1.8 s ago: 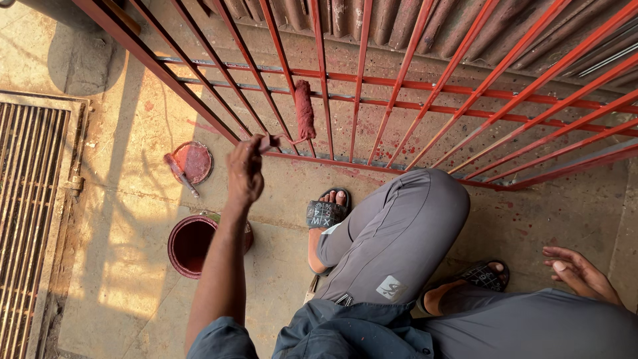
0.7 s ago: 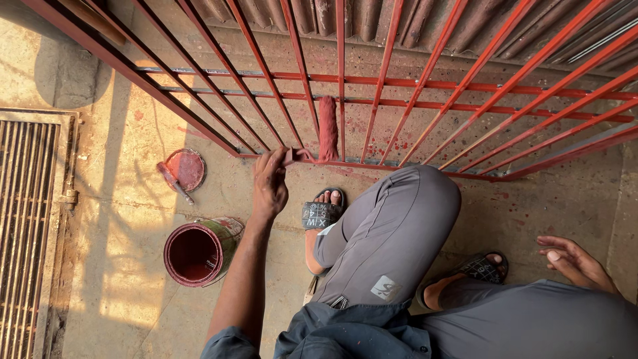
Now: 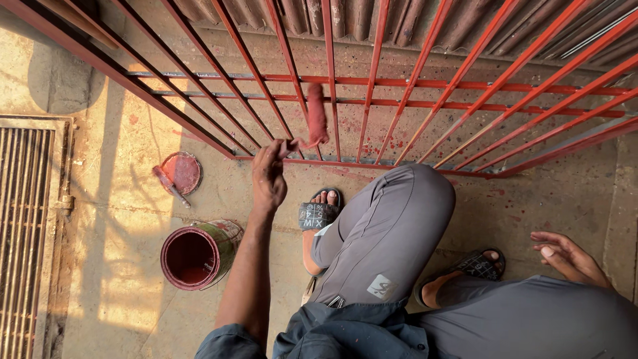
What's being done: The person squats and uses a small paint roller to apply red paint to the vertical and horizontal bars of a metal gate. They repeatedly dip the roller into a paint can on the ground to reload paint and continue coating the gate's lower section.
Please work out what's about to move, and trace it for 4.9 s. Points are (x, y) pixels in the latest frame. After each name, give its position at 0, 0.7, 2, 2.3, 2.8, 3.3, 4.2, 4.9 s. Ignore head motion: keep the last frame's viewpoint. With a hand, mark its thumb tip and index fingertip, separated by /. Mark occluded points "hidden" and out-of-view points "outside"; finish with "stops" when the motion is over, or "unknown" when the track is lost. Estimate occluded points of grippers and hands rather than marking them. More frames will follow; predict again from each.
small red paint roller: (317, 120) (245, 94) (208, 89) (199, 85) (180, 101) (166, 89) (146, 86) (147, 76)
left hand: (277, 161)/(280, 141) (246, 143)/(239, 121) (227, 132)/(220, 114) (226, 133)/(221, 115) (218, 142)/(205, 125) (210, 133)/(205, 116) (201, 132)/(186, 112) (185, 138)/(157, 111)

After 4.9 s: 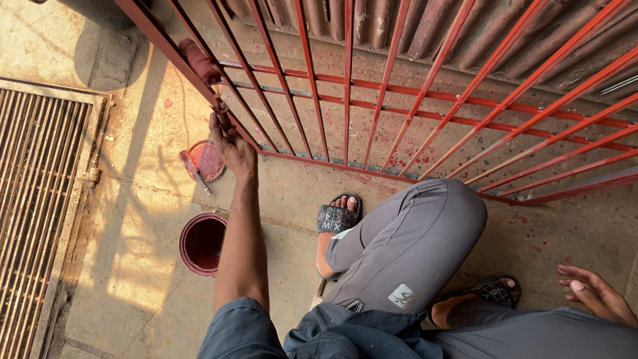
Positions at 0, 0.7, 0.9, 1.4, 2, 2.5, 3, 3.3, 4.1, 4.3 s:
small red paint roller: (203, 66) (201, 65) (198, 73) (213, 100) (217, 104) (228, 99) (231, 98) (240, 112) (260, 105) (262, 105)
left hand: (228, 129)/(207, 100) (240, 126)/(225, 111) (249, 130)/(236, 114) (261, 140)/(248, 120) (261, 141)/(252, 127) (267, 141)/(260, 123) (273, 143)/(268, 125) (276, 147)/(272, 134) (282, 143)/(277, 130) (290, 148)/(285, 135)

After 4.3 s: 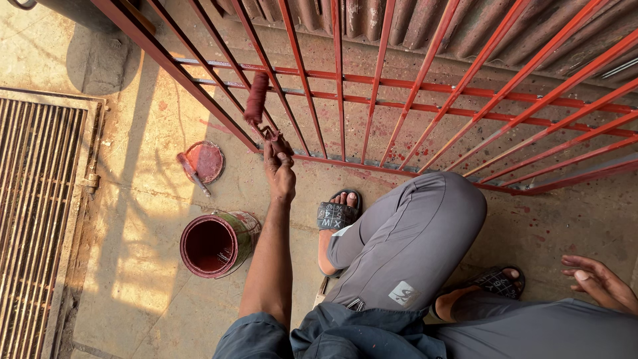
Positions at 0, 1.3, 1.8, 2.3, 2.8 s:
small red paint roller: (255, 103) (296, 111) (314, 114) (323, 114) (341, 136)
left hand: (285, 146)/(280, 132) (303, 151)/(304, 145) (319, 158)/(314, 140) (322, 157)/(321, 143) (328, 169)/(329, 154)

